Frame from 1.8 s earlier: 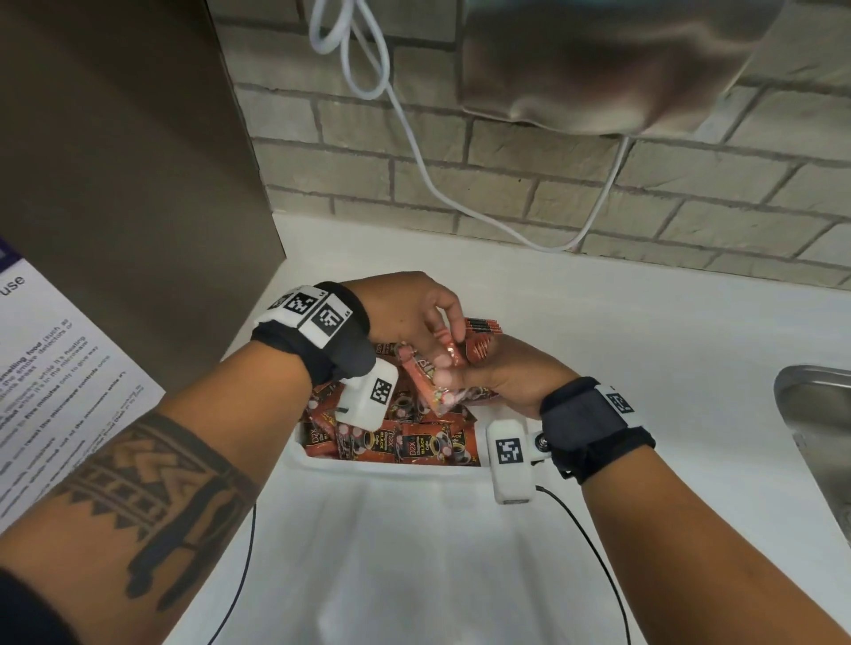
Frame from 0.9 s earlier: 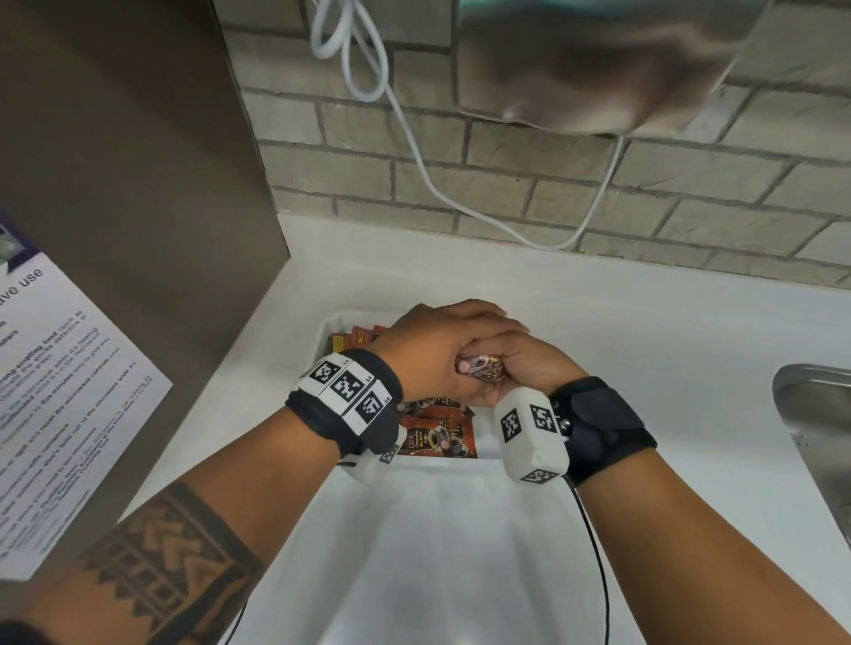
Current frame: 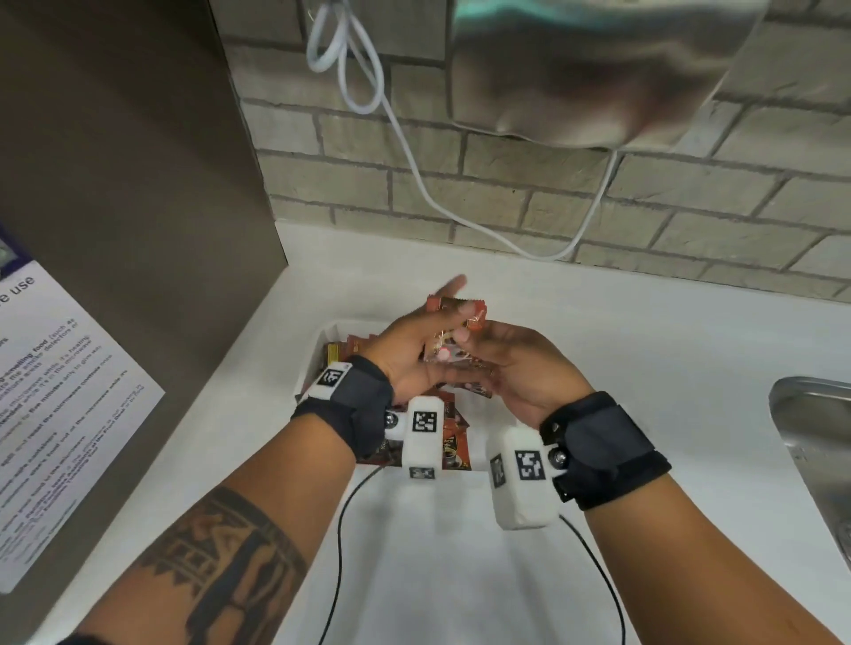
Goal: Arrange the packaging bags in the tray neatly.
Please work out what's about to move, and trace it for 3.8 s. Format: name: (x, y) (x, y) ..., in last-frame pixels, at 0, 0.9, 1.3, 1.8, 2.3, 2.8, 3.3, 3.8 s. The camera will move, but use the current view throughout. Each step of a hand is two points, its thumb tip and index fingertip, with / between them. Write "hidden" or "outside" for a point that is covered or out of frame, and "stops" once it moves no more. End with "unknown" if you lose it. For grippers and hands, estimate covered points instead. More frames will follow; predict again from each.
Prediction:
bunch of orange coffee sachets: (453, 332) (445, 330) (413, 344) (468, 419) stops
orange coffee sachet: hidden hidden (488, 343) (487, 371) stops
left hand: (481, 308)/(470, 287) (472, 339)/(476, 305) (439, 348)/(445, 332) (483, 427)/(470, 437) (489, 419)/(482, 426) (492, 418)/(481, 426) (498, 426)/(476, 430) (493, 417)/(484, 421)
right hand: (453, 328)/(445, 328) (474, 318)/(478, 304) (508, 335)/(509, 336) (498, 372)/(491, 373) (500, 368)/(491, 362) (495, 378)/(493, 363) (502, 374)/(497, 364) (500, 371)/(491, 364)

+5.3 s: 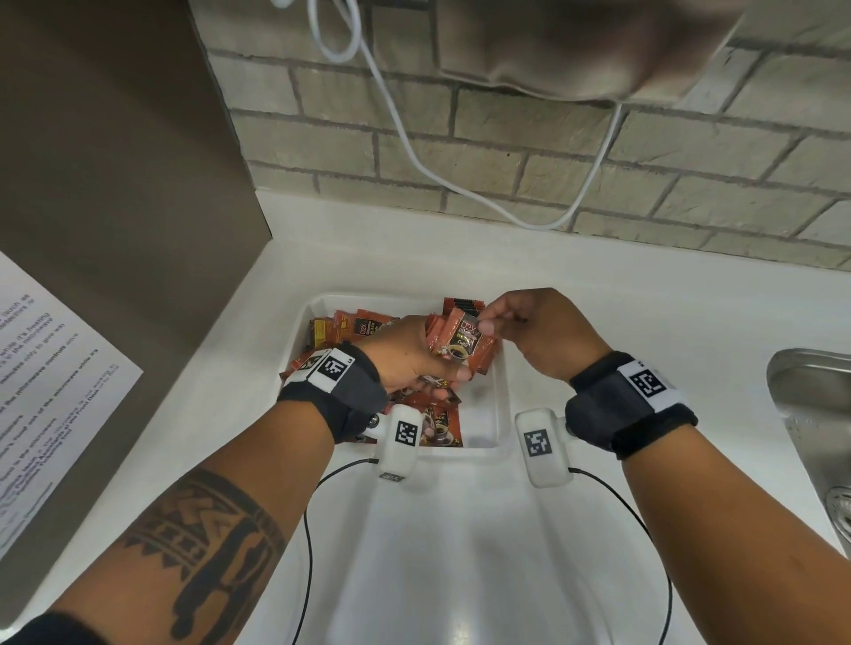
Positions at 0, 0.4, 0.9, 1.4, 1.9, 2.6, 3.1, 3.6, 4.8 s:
bunch of orange coffee sachets: (436, 348) (428, 374) (460, 402) (462, 400) (461, 394) (442, 345) (432, 344) (450, 394) (460, 398)
orange coffee sachet: (461, 338) (480, 348) (482, 355) (480, 355) (479, 354) hidden hidden hidden hidden
orange coffee sachet: hidden hidden hidden hidden hidden (468, 328) (467, 328) (476, 354) (480, 355)
left hand: (470, 377)/(472, 354) (438, 409)/(415, 408) (474, 406)/(460, 406) (480, 403)/(466, 414) (482, 404)/(466, 413) (473, 365)/(480, 347) (462, 364)/(461, 356) (453, 420)/(446, 416) (470, 411)/(464, 416)
right hand: (479, 324)/(480, 324) (507, 331)/(494, 340) (488, 348)/(488, 349) (484, 352)/(489, 344) (487, 354)/(492, 342) (486, 327)/(488, 322) (484, 315)/(487, 314) (501, 336)/(486, 345) (486, 360)/(489, 348)

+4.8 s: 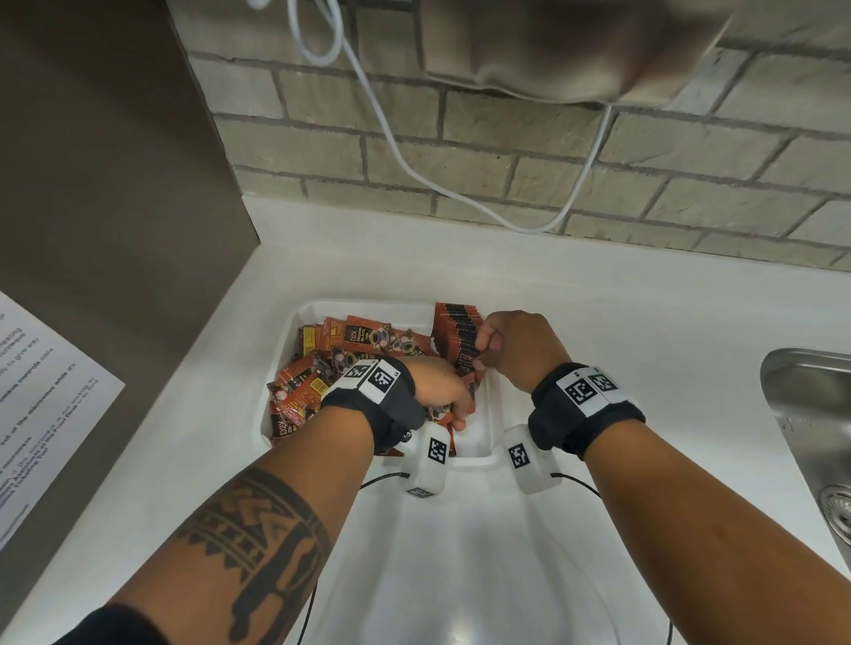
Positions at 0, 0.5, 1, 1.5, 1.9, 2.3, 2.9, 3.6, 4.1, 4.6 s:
bunch of orange coffee sachets: (452, 406) (449, 403) (430, 347) (399, 388) (441, 412) (446, 409) (447, 410) (439, 409) (449, 392) (442, 386)
orange coffee sachet: hidden hidden (466, 337) (474, 361) (470, 369) (472, 369) (472, 370) hidden hidden hidden
orange coffee sachet: hidden hidden hidden hidden hidden hidden hidden hidden (458, 378) (484, 378)
left hand: (462, 419)/(457, 424) (461, 419)/(451, 420) (464, 334)/(464, 345) (424, 378)/(435, 388) (466, 405)/(452, 420) (470, 404)/(462, 418) (469, 406)/(464, 421) (464, 402)/(455, 399) (468, 402)/(466, 399) (476, 410)/(460, 412)
right hand: (478, 366)/(481, 355) (482, 356)/(488, 348) (485, 329)/(488, 326) (504, 343)/(492, 351) (493, 354)/(474, 368) (481, 358)/(475, 359) (477, 370)/(479, 360) (485, 365)/(490, 359) (473, 380)/(471, 378) (508, 360)/(501, 364)

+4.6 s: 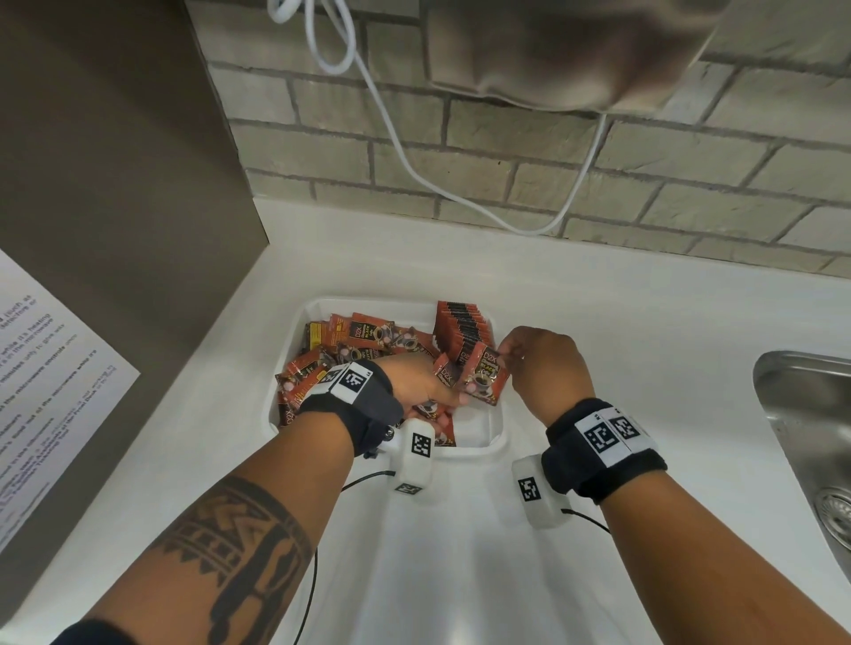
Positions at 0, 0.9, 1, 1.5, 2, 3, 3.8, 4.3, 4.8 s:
bunch of orange coffee sachets: (443, 379) (448, 382) (453, 386) (466, 393) (464, 393) (407, 330) (458, 393) stops
orange coffee sachet: hidden hidden hidden hidden hidden (472, 335) (477, 370) stops
left hand: (476, 402)/(460, 405) (466, 403)/(453, 412) (469, 403)/(455, 414) (481, 408)/(472, 414) (479, 404)/(471, 411) (430, 323)/(430, 344) (471, 403)/(446, 412) (476, 398)/(452, 412) (473, 401)/(461, 419)
right hand: (507, 355)/(500, 359) (485, 351)/(476, 350) (483, 353)/(475, 354) (485, 360)/(483, 357) (482, 366)/(482, 357) (500, 319)/(495, 322) (485, 366)/(479, 365) (487, 373)/(484, 363) (489, 375)/(486, 365)

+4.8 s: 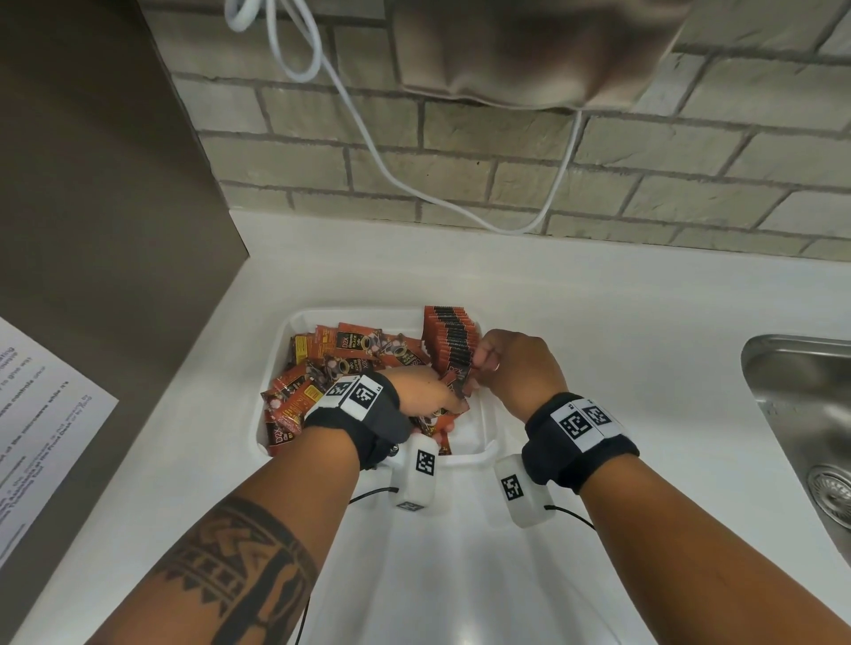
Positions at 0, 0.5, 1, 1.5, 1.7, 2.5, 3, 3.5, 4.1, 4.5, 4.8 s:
bunch of orange coffee sachets: (447, 399) (438, 383) (418, 355) (448, 398) (453, 397) (453, 389) (450, 389) hidden hidden hidden hidden
orange coffee sachet: hidden (445, 373) (453, 360) (462, 380) (464, 378) (465, 377) hidden hidden hidden hidden hidden
orange coffee sachet: hidden hidden hidden hidden hidden hidden hidden (454, 362) (464, 385) stops
left hand: (466, 407)/(454, 425) (461, 400)/(467, 397) (457, 388)/(445, 385) (467, 422)/(438, 432) (470, 419)/(438, 436) (472, 408)/(443, 429) (467, 417)/(450, 429) (462, 400)/(461, 374) (461, 425)/(464, 409) (471, 419)/(464, 406) (469, 421)/(464, 412)
right hand: (480, 379)/(476, 370) (461, 381)/(465, 375) (482, 354)/(480, 356) (480, 367)/(473, 374) (481, 367)/(473, 372) (480, 375)/(475, 368) (478, 377)/(480, 365) (467, 357)/(475, 353) (484, 371)/(473, 379) (475, 377)/(474, 366) (475, 380)/(473, 369)

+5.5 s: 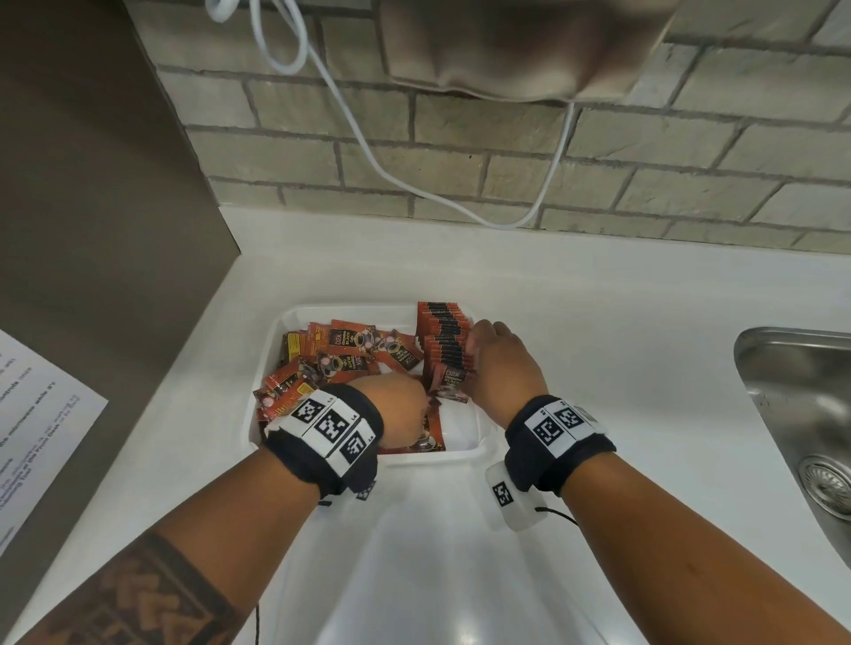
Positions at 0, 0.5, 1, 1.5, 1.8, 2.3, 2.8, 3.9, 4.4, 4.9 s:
small bunch of orange sachets: (428, 431) (428, 431) (428, 431) (428, 431) (428, 431) (428, 431) (410, 419) (389, 426) (394, 427) (372, 413)
left hand: (416, 422)/(409, 427) (407, 433)/(422, 407) (409, 418)/(398, 417) (443, 424)/(463, 393) (442, 423)/(459, 396) (440, 417)/(443, 405) (384, 418)/(421, 410) (381, 435)/(405, 411) (413, 410)/(388, 420) (366, 390)/(358, 401)
right hand: (456, 381)/(470, 348) (451, 381)/(469, 336) (455, 379)/(467, 338) (461, 376)/(471, 340) (457, 382)/(470, 340) (453, 379)/(468, 339) (445, 416)/(439, 421) (434, 425)/(425, 410) (430, 417)/(419, 411) (446, 407)/(439, 411)

